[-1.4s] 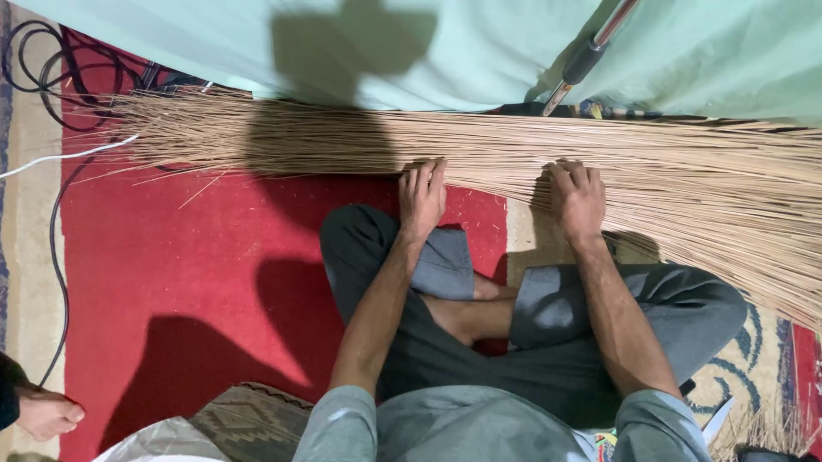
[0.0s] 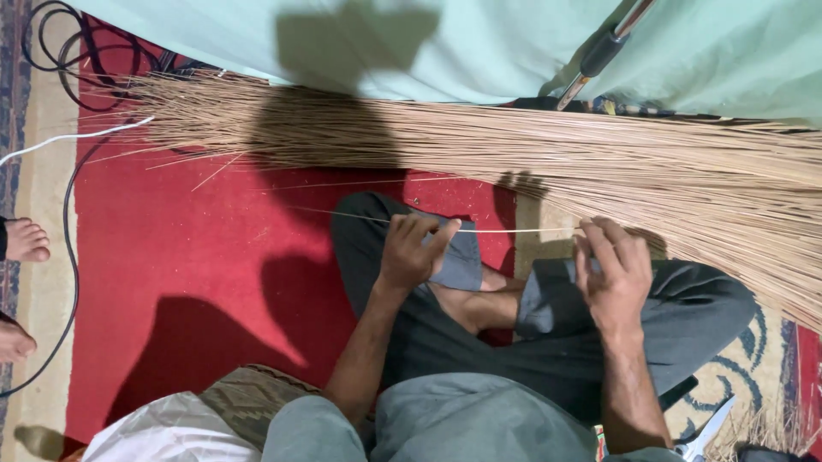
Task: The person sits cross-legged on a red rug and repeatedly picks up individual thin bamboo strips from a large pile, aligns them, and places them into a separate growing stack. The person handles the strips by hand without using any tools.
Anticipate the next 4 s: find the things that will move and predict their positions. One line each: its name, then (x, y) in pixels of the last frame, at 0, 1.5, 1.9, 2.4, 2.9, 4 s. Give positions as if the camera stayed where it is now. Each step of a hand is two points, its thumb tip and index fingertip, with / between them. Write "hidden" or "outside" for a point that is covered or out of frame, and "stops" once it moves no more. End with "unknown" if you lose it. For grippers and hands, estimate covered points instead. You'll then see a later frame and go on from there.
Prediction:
thin bamboo strip: (565, 230) (457, 244) (436, 238) (450, 254) (437, 250) (586, 284)
left hand: (450, 234)/(459, 222) (442, 250)/(449, 242) (468, 255)/(469, 254) (484, 275)/(490, 270) (448, 265)/(449, 253) (482, 286)/(481, 279)
right hand: (579, 235)/(578, 224) (567, 268)/(559, 265) (539, 279)/(532, 269) (522, 288)/(516, 277) (570, 291)/(564, 283) (548, 301)/(548, 300)

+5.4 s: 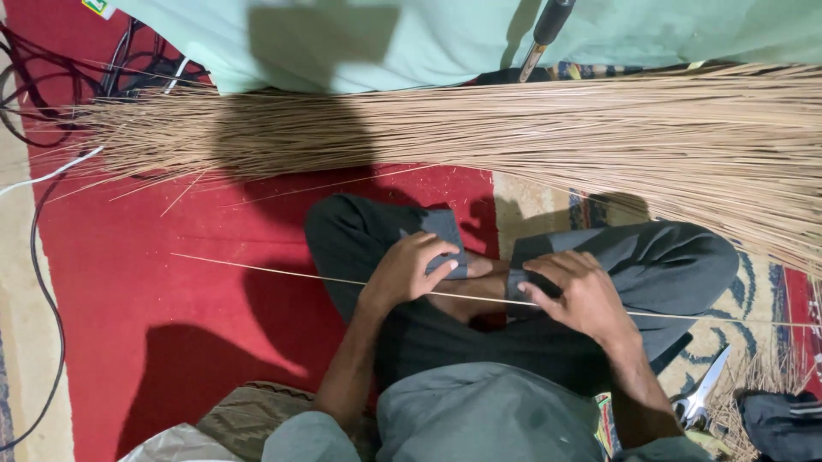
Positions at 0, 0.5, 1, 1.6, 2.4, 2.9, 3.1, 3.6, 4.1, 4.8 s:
thin bamboo strip: hidden hidden hidden (440, 169) (435, 232) (440, 238) (438, 234) (451, 238) (438, 238) (456, 257)
left hand: (454, 264)/(457, 256) (445, 131)/(450, 115) (436, 123)/(439, 118) (446, 170)/(454, 162) (423, 238)/(432, 227) (462, 243)/(472, 233) (415, 239)/(423, 231) (441, 246)/(449, 240) (451, 243)/(464, 235) (397, 255)/(401, 252)
right hand: (522, 285)/(526, 271) (540, 125)/(538, 109) (584, 107)/(580, 106) (537, 167)/(533, 154) (549, 227)/(542, 223) (534, 240)/(524, 238) (578, 231)/(572, 227) (557, 243)/(552, 235) (552, 247)/(542, 239) (555, 274)/(567, 257)

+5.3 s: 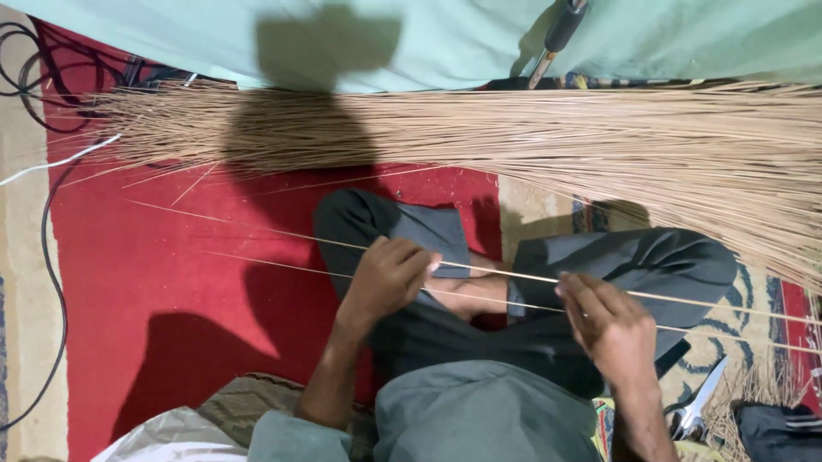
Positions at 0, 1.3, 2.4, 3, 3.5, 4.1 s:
thin bamboo strip: (475, 268) (500, 297) (512, 296) stops
left hand: (435, 262)/(432, 260) (452, 295)/(445, 295) (458, 138)/(464, 127) (448, 129)/(451, 118) (437, 121)/(443, 121) (492, 174)/(496, 167)
right hand: (558, 295)/(563, 281) (524, 303)/(527, 302) (563, 149)/(561, 141) (593, 124)/(587, 117) (653, 114)/(642, 113) (538, 168)/(532, 164)

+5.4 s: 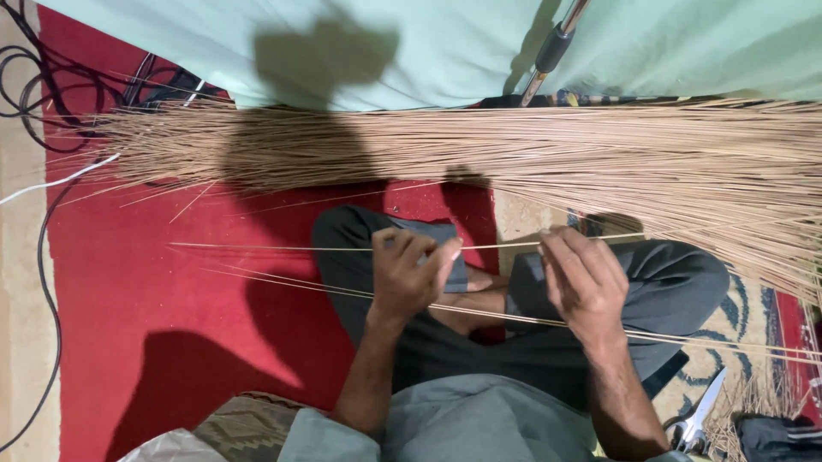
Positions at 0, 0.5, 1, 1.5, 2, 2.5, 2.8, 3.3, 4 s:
thin bamboo strip: (514, 245) (479, 250) (426, 246) (400, 245) (397, 252) (365, 246) (401, 259) (428, 261) (475, 272)
left hand: (454, 257)/(460, 246) (486, 256)/(487, 237) (451, 253)/(451, 234) (422, 244)/(430, 240) (464, 248)/(477, 246) (420, 246)/(423, 235) (463, 258)/(467, 257) (454, 261)/(449, 262) (454, 268)/(463, 266)
right hand: (543, 247)/(538, 239) (532, 248)/(526, 244) (571, 242)/(564, 242) (592, 243)/(582, 240) (552, 253)/(549, 241) (576, 254)/(569, 250) (530, 267)/(525, 258) (553, 275)/(554, 266) (564, 293)/(566, 282)

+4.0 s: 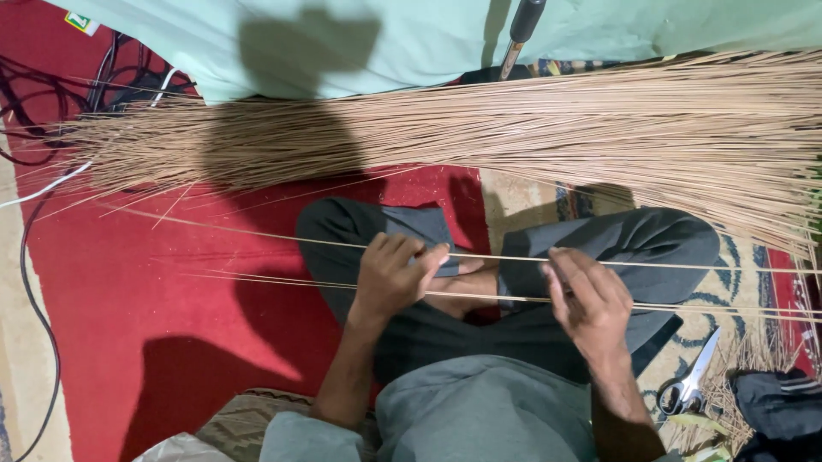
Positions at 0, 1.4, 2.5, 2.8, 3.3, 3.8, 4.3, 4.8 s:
thin bamboo strip: (462, 255) (513, 283) (515, 294) stops
thin bamboo strip: hidden hidden hidden hidden hidden hidden (494, 136) (513, 218)
left hand: (436, 255)/(446, 252) (436, 279)/(434, 277) (419, 269)/(422, 256) (434, 168)/(435, 161) (420, 121)/(426, 110) (425, 118)/(429, 110) (389, 157)/(391, 142) (389, 240)/(411, 230)
right hand: (551, 270)/(553, 259) (505, 290)/(504, 284) (491, 296)/(492, 295) (504, 247)/(508, 242) (513, 120)/(512, 112) (521, 111)/(518, 103) (564, 125)/(553, 124) (488, 234)/(488, 216)

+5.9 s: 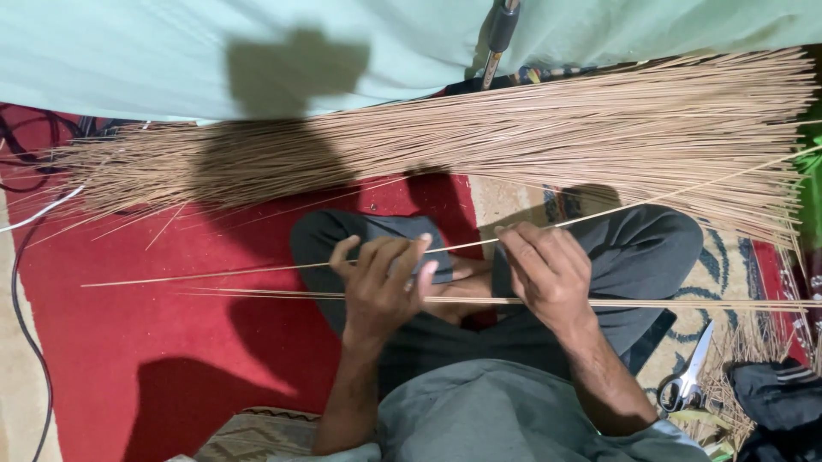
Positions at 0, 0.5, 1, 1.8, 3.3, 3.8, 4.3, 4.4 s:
thin bamboo strip: (462, 245) (434, 245) (422, 251) (392, 252) (381, 262) (466, 266) (476, 264) (492, 273)
left hand: (433, 263)/(429, 237) (386, 253)/(392, 244) (431, 256)/(434, 251) (416, 251)/(425, 244) (450, 265)/(450, 249) (434, 273)/(426, 269) (397, 266)/(401, 261) (419, 275)/(414, 275)
right hand: (508, 240)/(499, 237) (561, 223)/(550, 217) (515, 246)/(510, 234) (548, 240)/(548, 226) (520, 270)/(514, 262) (530, 271)/(531, 261) (559, 275)/(559, 267) (529, 282)/(531, 271)

